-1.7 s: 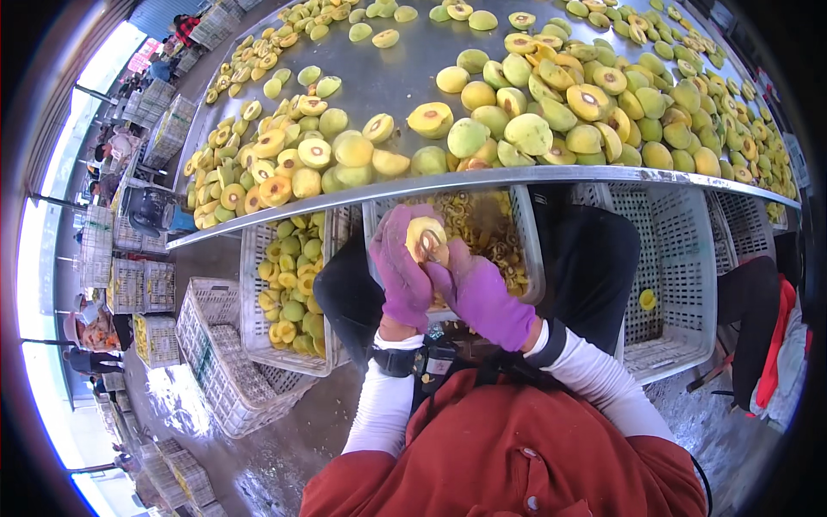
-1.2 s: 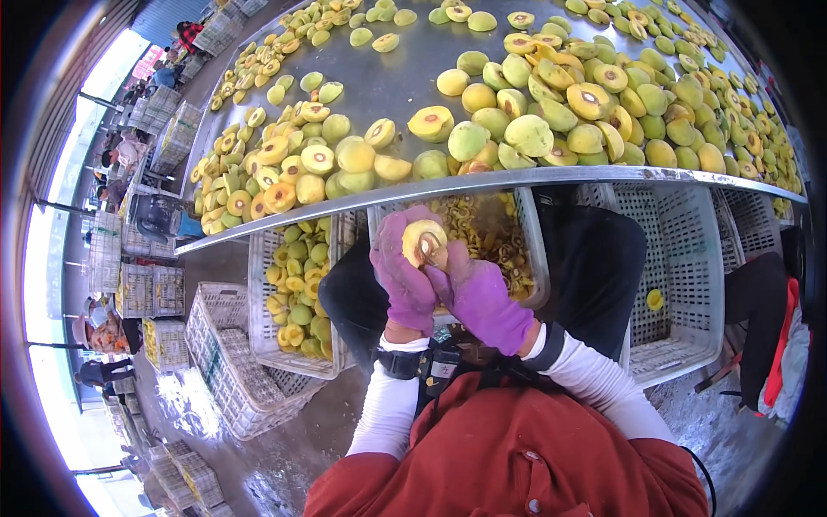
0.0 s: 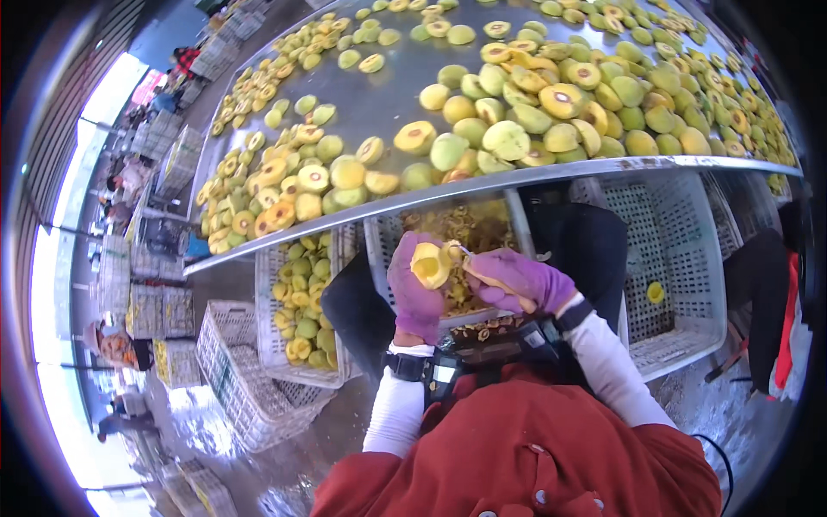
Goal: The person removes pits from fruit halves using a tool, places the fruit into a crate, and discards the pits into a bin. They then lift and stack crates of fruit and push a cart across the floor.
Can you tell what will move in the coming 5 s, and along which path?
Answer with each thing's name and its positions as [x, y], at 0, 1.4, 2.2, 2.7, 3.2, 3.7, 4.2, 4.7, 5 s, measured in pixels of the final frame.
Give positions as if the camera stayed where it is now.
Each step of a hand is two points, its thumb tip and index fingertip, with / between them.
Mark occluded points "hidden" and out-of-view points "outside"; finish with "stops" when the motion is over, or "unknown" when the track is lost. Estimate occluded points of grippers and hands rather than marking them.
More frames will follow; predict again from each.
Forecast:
pitting tool with wooden handle: [488, 275] [466, 266] [432, 272] [426, 274] [457, 308] [449, 254] [462, 247] [400, 252] [406, 262]
yellow peach half: [434, 97] [387, 148] [415, 257] [413, 256] [432, 283] hidden hidden hidden hidden
yellow peach half: [459, 110] [459, 110] [459, 110] [459, 110] [459, 110] [459, 110] [409, 104] [373, 230] [384, 245]
left hand: [405, 241]/[429, 244] [371, 162]/[369, 134] [372, 245]/[406, 235] [391, 238]/[385, 221] [453, 282]/[456, 280] [330, 180]/[306, 173] [418, 121]/[414, 98] [372, 223]/[370, 205] [381, 239]/[379, 220]
right hand: [474, 265]/[483, 290] [462, 275]/[469, 276] [427, 292]/[449, 284] [413, 287]/[427, 280] [448, 296]/[453, 320] [444, 259]/[454, 274] [455, 251]/[467, 257] [394, 272]/[418, 259] [395, 279]/[423, 267]

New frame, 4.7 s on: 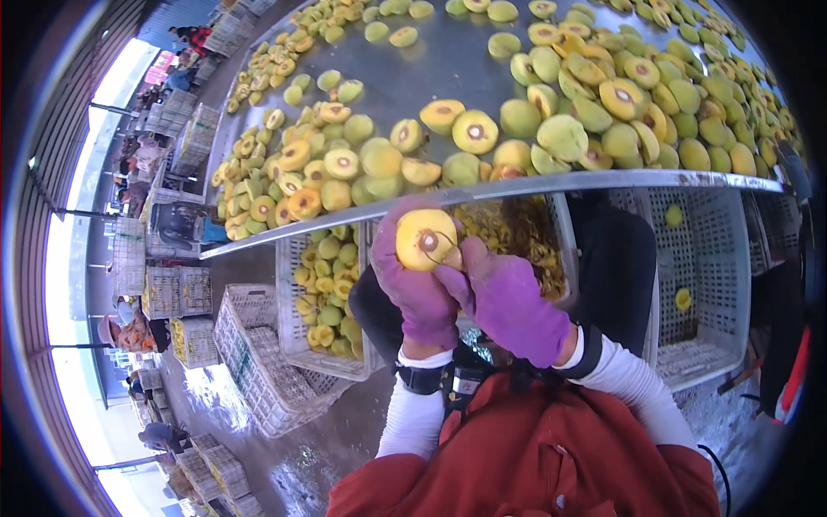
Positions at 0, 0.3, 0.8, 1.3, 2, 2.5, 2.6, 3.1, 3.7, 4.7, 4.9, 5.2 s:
pitting tool with wooden handle: [450, 257] [457, 268] [470, 264] [508, 291] [512, 296] [511, 285] [508, 268] [514, 250] [468, 278] [463, 276] [465, 273] [456, 262]
yellow peach half: [426, 239] [438, 255] [461, 246] [474, 253] [486, 263] hidden hidden hidden hidden hidden hidden hidden
green-skinned peach half: [476, 131] [476, 131] [476, 131] [476, 131] [476, 131] [476, 131] [476, 131] [494, 120] [445, 270] [429, 282] [441, 276] [426, 267]
left hand: [424, 227]/[420, 205] [433, 247]/[429, 221] [460, 227]/[465, 228] [466, 242]/[479, 239] [464, 240]/[477, 238] [330, 268]/[326, 267] [316, 240]/[297, 241] [485, 154]/[490, 128] [413, 238]/[439, 218] [408, 242]/[445, 237] [427, 234]/[456, 243] [429, 251]/[429, 230]
right hand: [443, 279]/[469, 266] [444, 288]/[474, 275] [462, 280]/[475, 272] [485, 276]/[495, 305] [505, 266]/[501, 297] [489, 270]/[504, 293] [494, 258]/[508, 281] [510, 258]/[521, 260] [463, 298]/[486, 287] [461, 292]/[469, 273] [463, 289]/[471, 270] [457, 282]/[471, 264]

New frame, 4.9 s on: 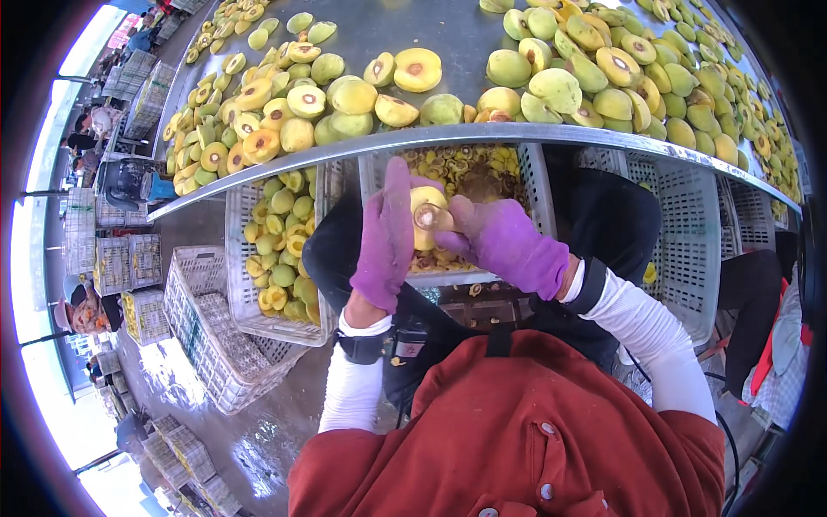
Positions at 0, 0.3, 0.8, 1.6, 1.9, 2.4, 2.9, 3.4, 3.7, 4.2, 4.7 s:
pitting tool with wooden handle: [443, 221] [431, 211] [429, 222] [487, 267] [482, 266] [445, 212] [477, 190] [475, 198] [473, 199] [468, 202] [459, 206]
green-skinned peach half: [428, 216] [414, 203] [414, 209] [441, 214] [460, 222] hidden hidden hidden hidden hidden hidden
green-skinned peach half: [508, 67] [508, 67] [508, 67] [508, 67] [508, 67] [508, 67] [526, 59] [423, 115] [386, 72] stops
yellow peach half: hidden hidden hidden hidden hidden hidden hidden hidden hidden [468, 43] [431, 192]
left hand: [402, 176]/[432, 189] [405, 193]/[405, 172] [427, 199]/[410, 184] [427, 198]/[429, 190] [446, 202]/[461, 205] [249, 265]/[237, 276] [512, 87]/[507, 68] [413, 87]/[423, 75] [482, 64]/[475, 33] [463, 29]/[465, 20] [384, 160]/[418, 139]
right hand: [441, 239]/[449, 219] [432, 232]/[448, 214] [424, 241]/[427, 235] [451, 252]/[469, 279] [455, 250]/[470, 282] [447, 202]/[452, 221] [475, 198]/[487, 199] [484, 234]/[491, 236] [506, 283]/[511, 280] [506, 285]/[506, 276] [460, 226]/[484, 217]

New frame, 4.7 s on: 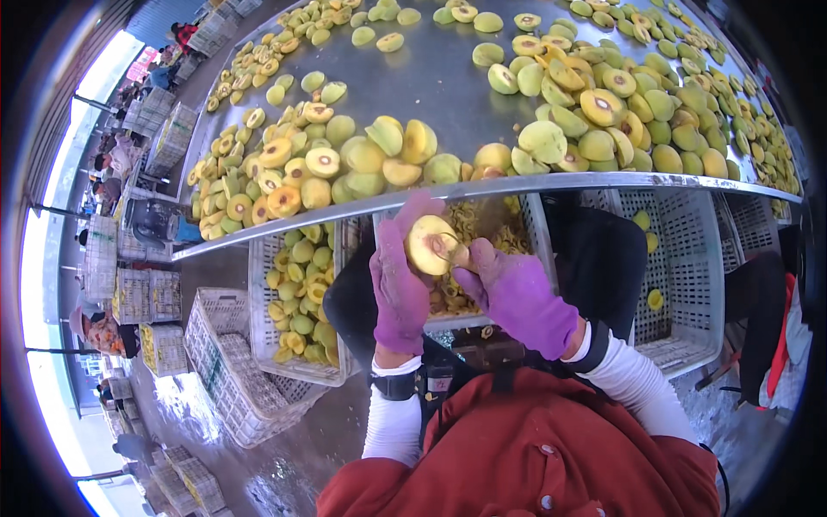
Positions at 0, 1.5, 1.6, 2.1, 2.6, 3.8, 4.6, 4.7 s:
pitting tool with wooden handle: [457, 255] [483, 278] [487, 275] [495, 281] [433, 266] [470, 297] [479, 300] [482, 300]
yellow peach half: [432, 244] [333, 260] hidden hidden hidden hidden hidden hidden
green-skinned peach half: [442, 169] [442, 169] [442, 169] [418, 164] [409, 249] [433, 239] [451, 260] [456, 260]
left hand: [390, 220]/[419, 198] [344, 236]/[335, 234] [400, 202]/[377, 172] [422, 187]/[428, 148] [353, 235]/[385, 203] [415, 235]/[422, 225] [435, 234]/[451, 236] [445, 234]/[459, 237]
right hand: [459, 272]/[480, 263] [476, 288]/[490, 290] [480, 282]/[491, 280] [492, 297]/[497, 278] [428, 288]/[455, 273] [453, 292]/[447, 281] [457, 282]/[466, 310] [461, 281]/[469, 310]

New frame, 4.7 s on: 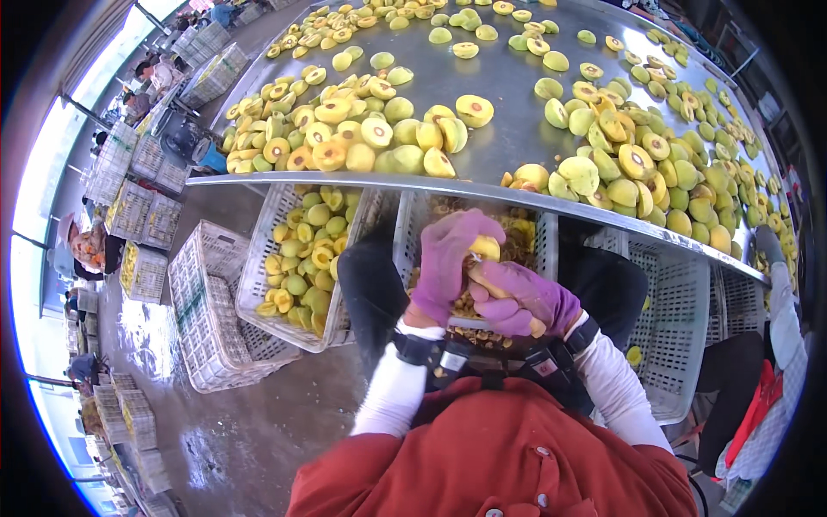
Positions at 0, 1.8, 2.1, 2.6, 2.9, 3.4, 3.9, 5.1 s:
pitting tool with wooden handle: [498, 290] hidden hidden [372, 244] [382, 245] [335, 196] [323, 257] [432, 191]
left hand: [481, 222]/[490, 230] [280, 261]/[264, 262] [275, 249]/[265, 257] [277, 243]/[262, 257] [280, 245]/[269, 261] [315, 215]/[301, 206] [321, 278]/[314, 262] [341, 339]/[332, 316]
right hand: [485, 266]/[482, 297] [377, 229]/[374, 212] [362, 239]/[368, 237] [365, 241]/[369, 235] [378, 252]/[383, 244] [339, 216]/[331, 203] [323, 267]/[322, 264] [429, 210]/[404, 194]

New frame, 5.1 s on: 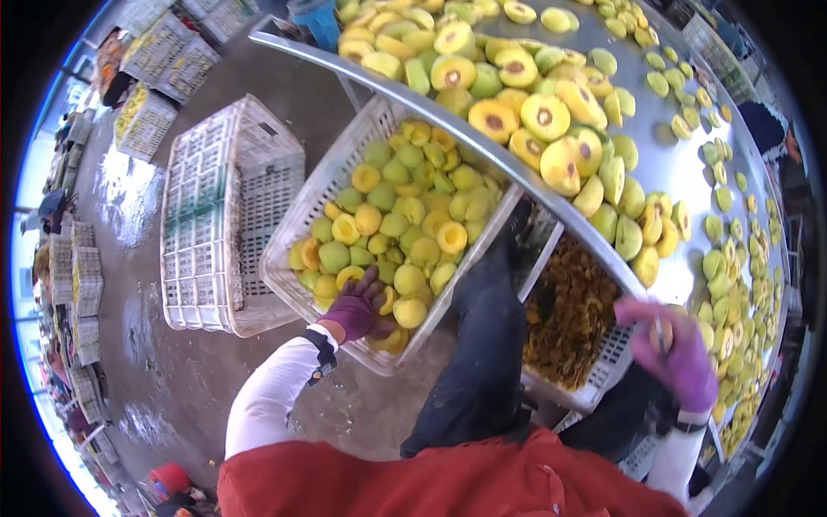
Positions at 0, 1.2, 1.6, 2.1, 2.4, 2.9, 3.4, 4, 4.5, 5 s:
pitting tool with wooden handle: [662, 336] hidden [598, 403] [602, 401] [592, 400] [599, 397] [582, 394] [597, 397] stops
left hand: [388, 329]/[384, 293] [447, 178]/[434, 163] [395, 252]/[386, 229] [318, 254]/[314, 243] [295, 251]/[288, 238] [460, 251]/[433, 214] [386, 231]/[365, 202] [449, 177]/[445, 169] [323, 223]/[318, 206] [459, 229]/[460, 215]
right hand: [641, 340]/[633, 306] [602, 374]/[598, 356] [588, 406]/[579, 395] [585, 409]/[586, 390] [575, 406]/[577, 392] [583, 399]/[586, 385] [568, 395]/[571, 385] [579, 397]/[581, 386] [575, 394]/[577, 385] [581, 397]/[584, 384]

